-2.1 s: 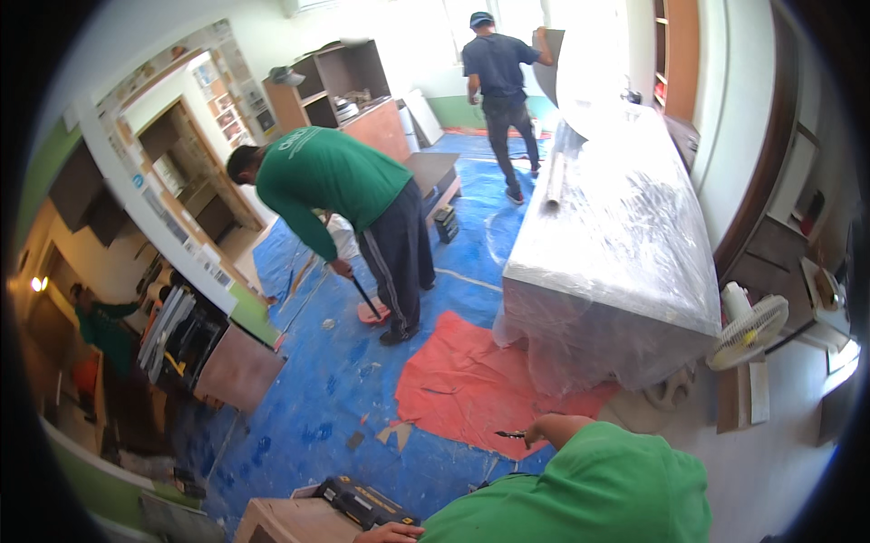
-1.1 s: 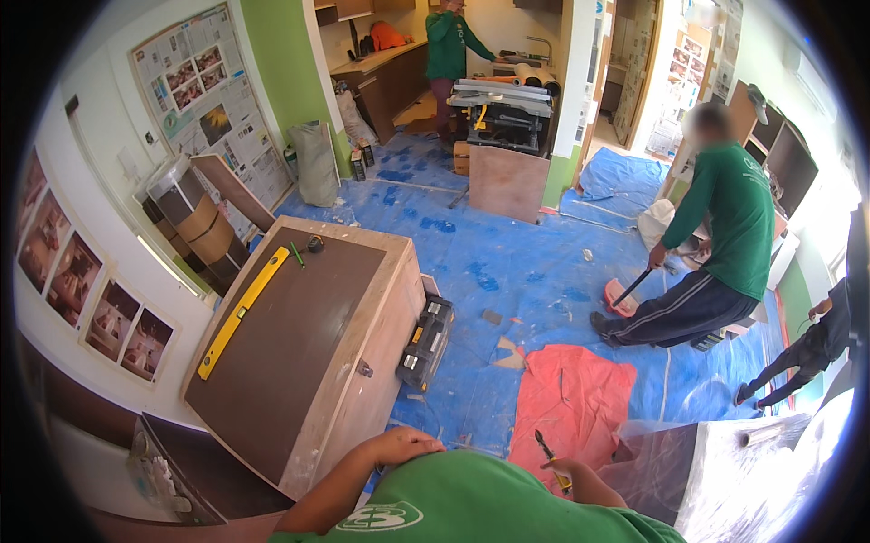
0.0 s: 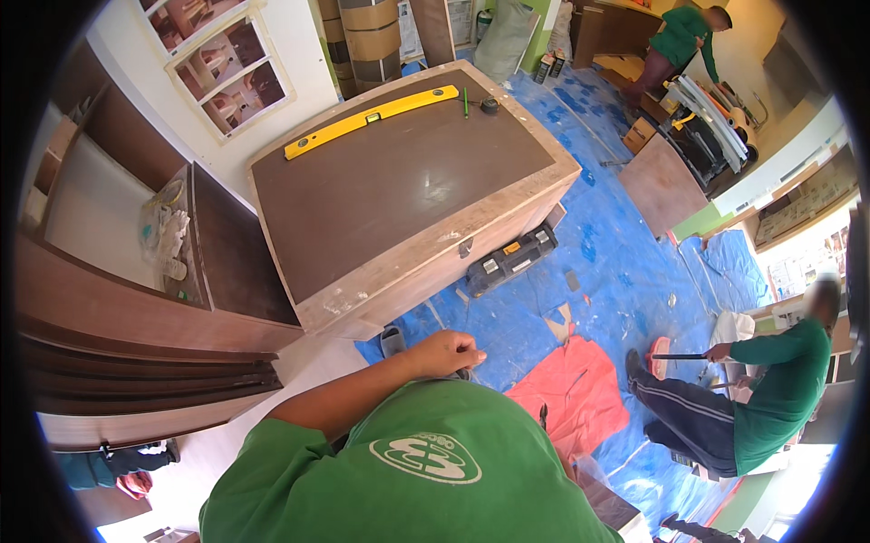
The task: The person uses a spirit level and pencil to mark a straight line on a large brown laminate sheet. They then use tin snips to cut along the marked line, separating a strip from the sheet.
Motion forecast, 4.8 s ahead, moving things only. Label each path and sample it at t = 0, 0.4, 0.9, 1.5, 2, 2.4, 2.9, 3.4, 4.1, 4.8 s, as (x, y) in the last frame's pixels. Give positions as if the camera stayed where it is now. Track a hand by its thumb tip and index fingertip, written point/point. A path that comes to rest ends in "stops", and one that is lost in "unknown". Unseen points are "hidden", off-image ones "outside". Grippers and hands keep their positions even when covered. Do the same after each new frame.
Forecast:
yellow-handled tin snips: (544, 418) (536, 432) (526, 452) (515, 422) (519, 422) (518, 422) (517, 429) (516, 446) stops
brown laminate sheet: (401, 204) (401, 204) (401, 204) (425, 172) (425, 172) (427, 175) (404, 182) (380, 190) (394, 186) (393, 183)
left hand: (485, 358)/(470, 368) (391, 270)/(393, 276) (323, 248)/(322, 243) (332, 247)/(333, 243) (320, 236)/(324, 232) (321, 232)/(329, 227) (323, 231)/(328, 226) (307, 244)/(304, 241) (308, 239)/(319, 242) (336, 242)/(334, 232)
right hand: (530, 448)/(533, 456) (532, 444)/(535, 451) (509, 449)/(513, 456) (497, 430)/(504, 429) (498, 430)/(505, 428) (498, 430)/(505, 428) (499, 434)/(506, 437) (500, 446)/(506, 456) stops

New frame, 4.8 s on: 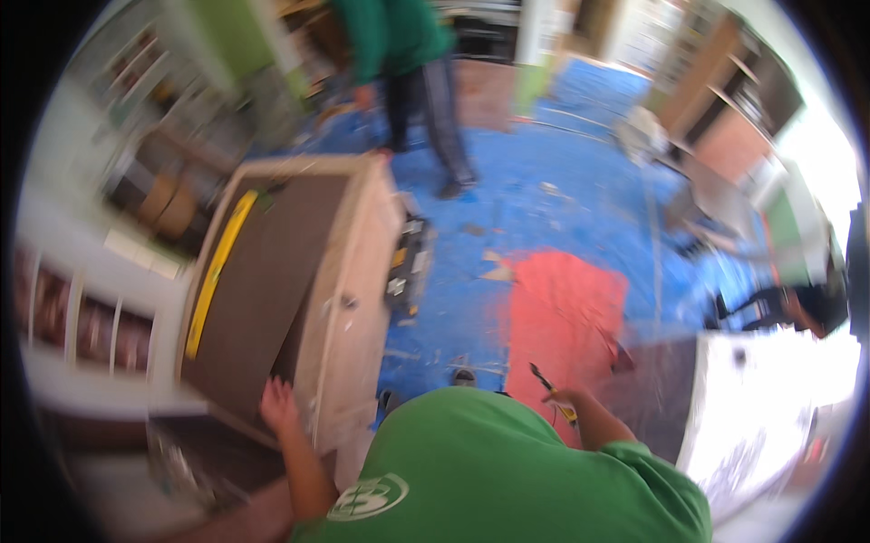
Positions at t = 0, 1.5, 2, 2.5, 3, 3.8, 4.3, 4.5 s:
left hand: (273, 386)/(268, 380) (267, 374)/(270, 369) (270, 374)/(274, 369) (296, 359)/(299, 361) (296, 359)/(300, 358) (289, 380)/(292, 378) (343, 347)/(349, 343) (346, 359)/(352, 347)

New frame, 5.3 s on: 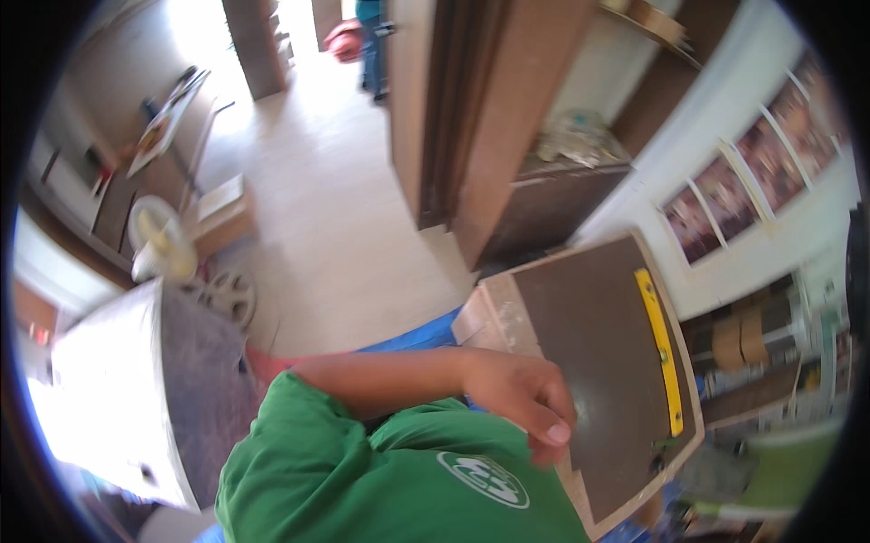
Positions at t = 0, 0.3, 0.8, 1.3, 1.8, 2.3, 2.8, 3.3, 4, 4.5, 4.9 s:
yellow-handled tin snips: hidden hidden (462, 495) (464, 516) (463, 506) (501, 489) (514, 445) (515, 436) (519, 433) (515, 433) (509, 445)
brown laminate sheet: (605, 394) (605, 394) (605, 394) (579, 367) (597, 373) (593, 377) (580, 379) (573, 381) (577, 380) stops
left hand: (554, 450)/(550, 463) outside (564, 299)/(567, 302) (527, 299)/(524, 267) (537, 294)/(535, 298) (548, 359)/(548, 359) (551, 384)/(545, 391) (552, 387)/(546, 395) stops

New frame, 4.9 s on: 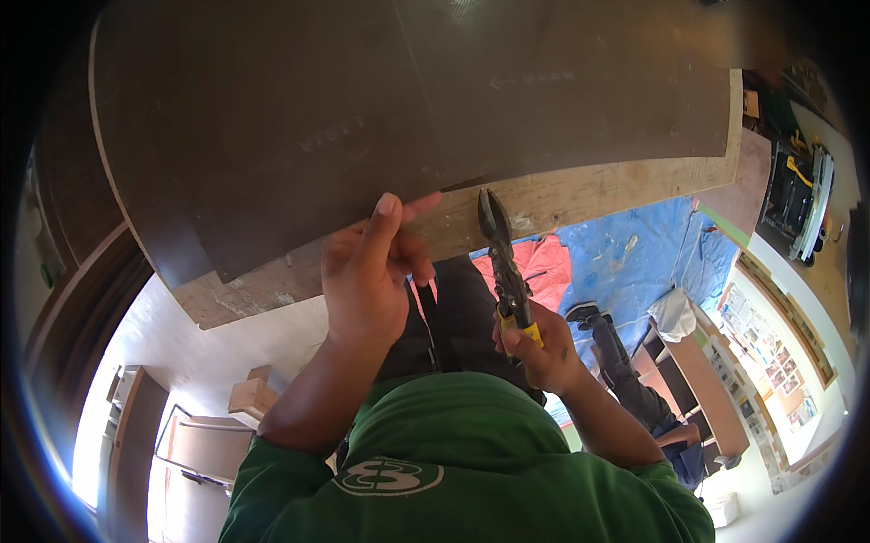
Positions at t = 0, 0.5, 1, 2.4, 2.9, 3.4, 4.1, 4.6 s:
yellow-handled tin snips: (508, 278) (522, 334) (507, 371) (589, 115) (586, 116) (532, 257) (521, 253) (401, 299)
brown laminate sheet: (415, 88) (435, 92) (435, 92) (365, 78) (363, 92) (400, 79) (417, 66) (413, 73)
left hand: (389, 197)/(429, 215) (489, 318)/(505, 306) (497, 353)/(499, 342) (214, 279)/(218, 257) (346, 270)/(364, 220) (364, 197)/(408, 231) (341, 207)/(371, 215) (344, 213)/(367, 223)
right hand: (501, 335)/(497, 322) (507, 366)/(534, 297) (529, 378)/(531, 304) (613, 201)/(523, 146) (619, 190)/(520, 148) (519, 357)/(501, 289) (404, 397)/(345, 294) (327, 422)/(196, 337)

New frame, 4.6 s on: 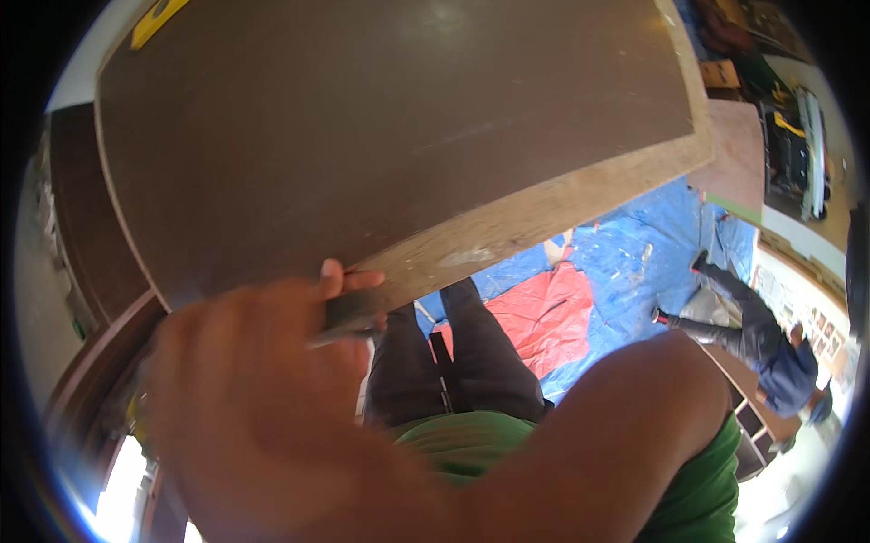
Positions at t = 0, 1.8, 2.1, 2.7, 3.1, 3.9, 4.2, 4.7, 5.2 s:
yellow-handled tin snips: (340, 319) (479, 322) (474, 320) (456, 314) (451, 313) stops
left hand: (327, 266)/(351, 272) (363, 252)/(390, 259) (364, 247)/(395, 254) (355, 244)/(392, 249) stops
right hand: (292, 420)/(191, 339) (472, 388)/(472, 351) (468, 387)/(465, 347) (457, 372)/(454, 352) (453, 366)/(459, 370) (449, 366)/(451, 371) stops

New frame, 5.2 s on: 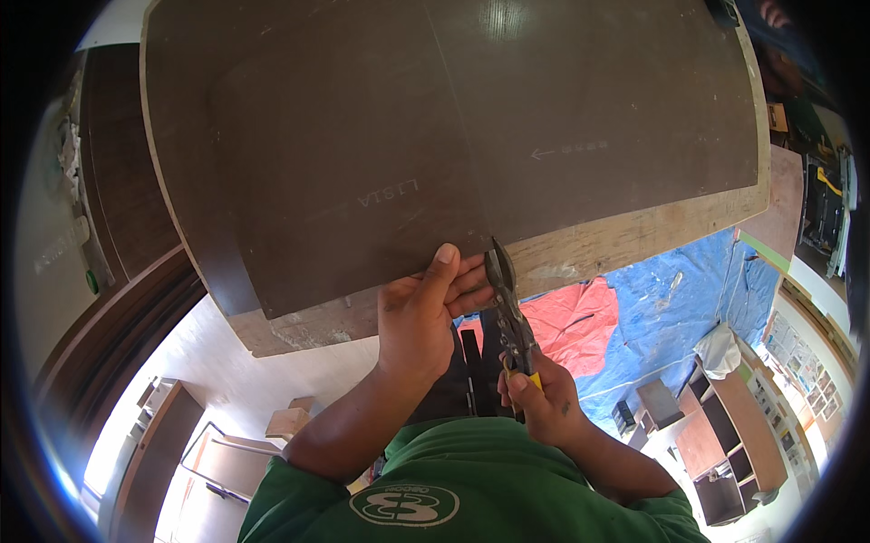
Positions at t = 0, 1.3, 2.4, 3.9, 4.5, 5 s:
brown laminate sheet: (446, 141) (443, 144) (441, 151) (441, 157) stops
left hand: (441, 244)/(469, 254) (437, 249)/(468, 256) (441, 247)/(451, 267) stops

